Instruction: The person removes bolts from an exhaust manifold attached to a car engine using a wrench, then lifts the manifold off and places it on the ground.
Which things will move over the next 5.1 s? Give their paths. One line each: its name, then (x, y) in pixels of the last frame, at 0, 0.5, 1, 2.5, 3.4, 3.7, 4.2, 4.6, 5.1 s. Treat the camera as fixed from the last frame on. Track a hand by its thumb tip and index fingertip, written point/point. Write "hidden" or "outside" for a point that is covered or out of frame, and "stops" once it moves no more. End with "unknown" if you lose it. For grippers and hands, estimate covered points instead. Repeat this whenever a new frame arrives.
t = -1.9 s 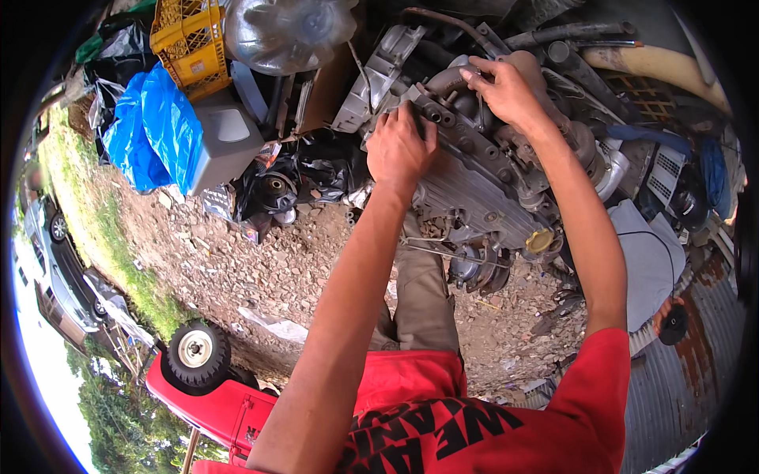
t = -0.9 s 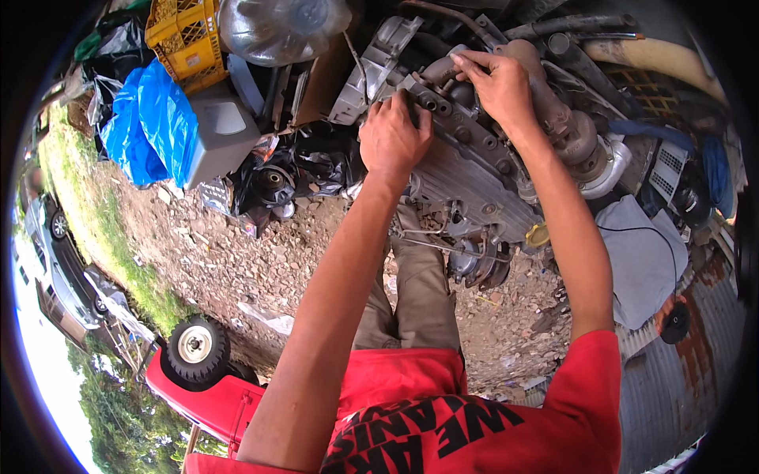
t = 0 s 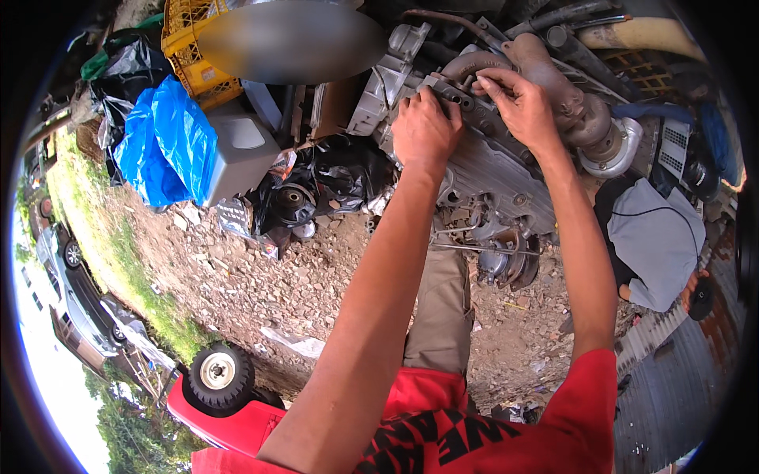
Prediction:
left hand: (450, 102)/(430, 102) (445, 103)/(423, 102) (424, 102)/(412, 99) (458, 49)/(499, 85) (470, 67)/(483, 98) (414, 37)/(488, 63) (462, 42)/(519, 62) (477, 25)/(521, 32) (457, 25)/(496, 28)
right hand: (483, 81)/(479, 74) (459, 87)/(466, 100) (454, 93)/(461, 109) (603, 96)/(606, 89) (602, 96)/(604, 111) stops

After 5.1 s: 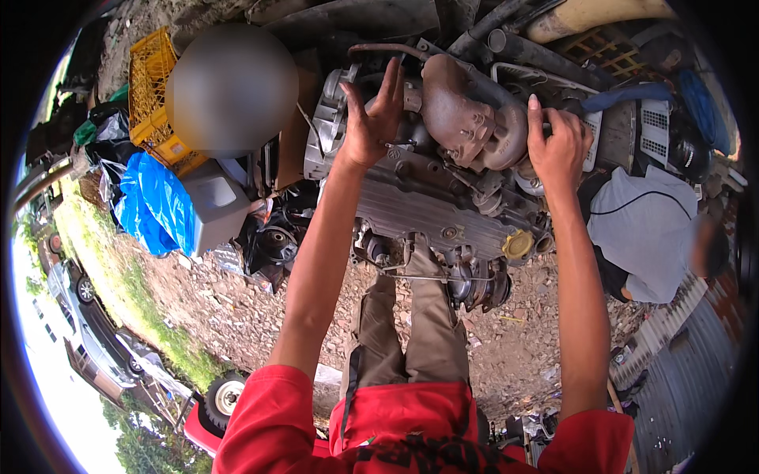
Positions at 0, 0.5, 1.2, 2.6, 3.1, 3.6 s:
left hand: (334, 85)/(398, 63) (352, 88)/(402, 58) (335, 85)/(386, 57) (419, 154)/(428, 141) (419, 160)/(434, 147) (402, 142)/(419, 137)

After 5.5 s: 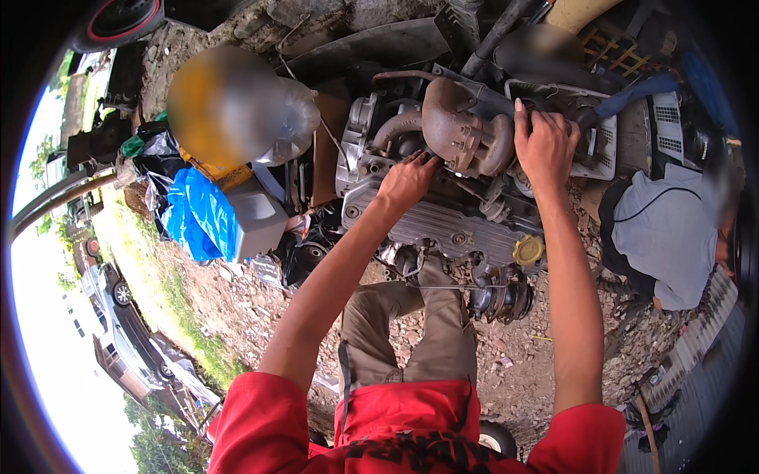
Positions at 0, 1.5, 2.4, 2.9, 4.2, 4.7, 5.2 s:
left hand: (428, 172)/(436, 159) (408, 171)/(415, 166) (423, 169)/(428, 167) (434, 176)/(436, 167) (467, 149)/(482, 129) (461, 147)/(473, 128) (464, 141)/(475, 122)
right hand: (516, 109)/(529, 124) (539, 98)/(551, 109) (558, 102)/(564, 117) (478, 210)/(488, 213) (433, 227)/(432, 228) (434, 212)/(437, 228) (431, 211)/(435, 226)

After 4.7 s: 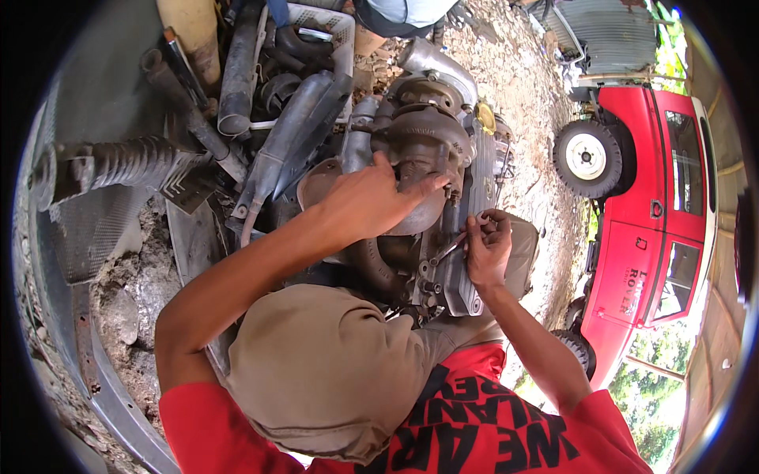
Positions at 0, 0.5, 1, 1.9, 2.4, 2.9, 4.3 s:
small steel wrench: (454, 243) (455, 241) (457, 240) (450, 276) (470, 274) (468, 268) (471, 243)
left hand: (442, 185)/(369, 166) (433, 180)/(359, 163) (417, 175)/(372, 155) (384, 227)/(349, 179) (375, 227)/(352, 203) (365, 229)/(341, 173) (404, 187)/(371, 180)
right hand: (471, 217)/(483, 214) (474, 221)/(482, 216) (472, 222)/(478, 218) (440, 277)/(454, 262) (469, 269)/(467, 263) (472, 268)/(466, 262) (456, 257)/(457, 241)

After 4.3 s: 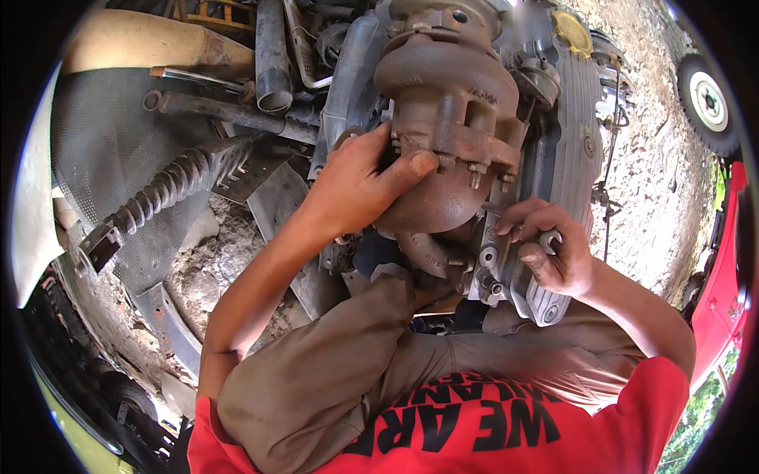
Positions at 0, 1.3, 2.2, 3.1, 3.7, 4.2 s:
small steel wrench: (542, 241) (523, 212) (513, 191) (497, 282) (473, 294) (532, 229)
left hand: (429, 163)/(410, 146) (426, 139)/(413, 143) (416, 126)/(408, 135) (435, 135)/(413, 142) (432, 133)/(414, 140) (429, 169)/(414, 151)
right hand: (514, 261)/(523, 234) (499, 216)/(500, 198) (502, 190)/(506, 181) (493, 278)/(481, 255) (475, 283)/(464, 258) (501, 235)/(503, 212)

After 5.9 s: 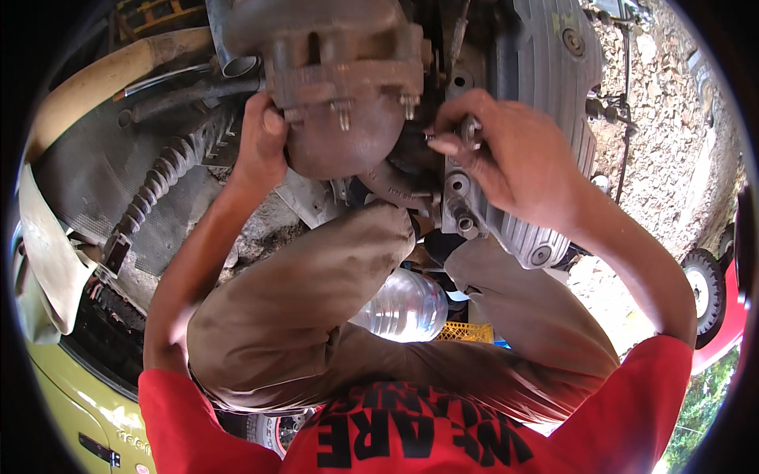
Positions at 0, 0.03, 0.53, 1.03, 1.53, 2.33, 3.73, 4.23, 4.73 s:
small steel wrench: (470, 132) (470, 130) (467, 112) (477, 124) (475, 110) (492, 103) (485, 157) (439, 218) (438, 224)
left hand: (265, 121)/(325, 87) (263, 118)/(325, 85) (276, 101)/(342, 67) (299, 105)/(348, 76) (322, 104)/(320, 94) outside outside outside outside
right hand: (436, 151)/(447, 116) (435, 149)/(447, 114) (440, 130)/(452, 97) (459, 141)/(462, 113) (453, 127)/(463, 101) (466, 111)/(477, 92) (463, 155)/(463, 136) (440, 204)/(420, 177) (444, 214)/(422, 193)

